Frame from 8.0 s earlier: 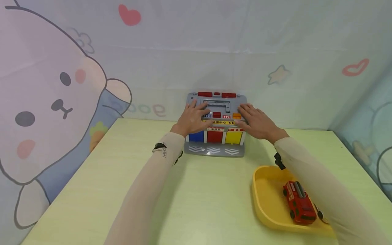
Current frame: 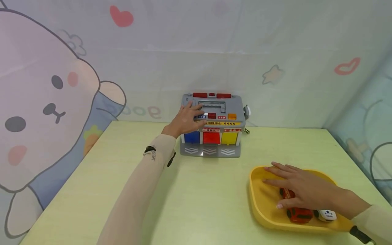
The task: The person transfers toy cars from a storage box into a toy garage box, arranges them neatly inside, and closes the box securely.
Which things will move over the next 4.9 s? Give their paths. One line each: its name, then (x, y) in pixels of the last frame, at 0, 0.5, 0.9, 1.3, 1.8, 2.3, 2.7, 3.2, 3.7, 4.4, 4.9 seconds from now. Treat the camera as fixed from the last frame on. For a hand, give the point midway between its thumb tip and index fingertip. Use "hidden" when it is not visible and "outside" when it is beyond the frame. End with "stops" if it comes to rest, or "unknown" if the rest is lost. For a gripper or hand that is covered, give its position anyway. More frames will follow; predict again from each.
red toy fire truck: (296, 205) (296, 205) (293, 204) (293, 203) (294, 203) (293, 202) (294, 202) (294, 201) (294, 202) (292, 201) (291, 194)
right hand: (263, 189) (268, 198) (272, 202) (276, 204) (278, 207) (278, 206) (279, 205) (281, 206) (281, 209) (279, 207) (279, 199)

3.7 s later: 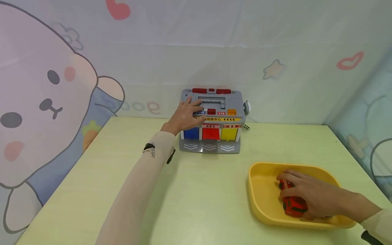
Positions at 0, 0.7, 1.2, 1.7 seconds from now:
red toy fire truck: (293, 198) (291, 197) (290, 190) (280, 177)
right hand: (280, 205) (279, 204) (278, 196) (270, 183)

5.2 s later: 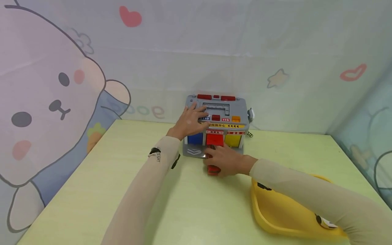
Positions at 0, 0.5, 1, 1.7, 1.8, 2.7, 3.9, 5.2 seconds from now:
right hand: (209, 168) (207, 164) (206, 161) (208, 158) (209, 159) (210, 161) (212, 156) (209, 159)

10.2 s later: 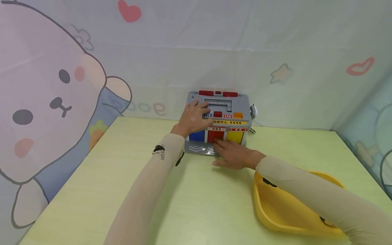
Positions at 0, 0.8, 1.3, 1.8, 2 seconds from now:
right hand: (211, 152) (210, 150) (207, 137) (219, 116) (222, 113)

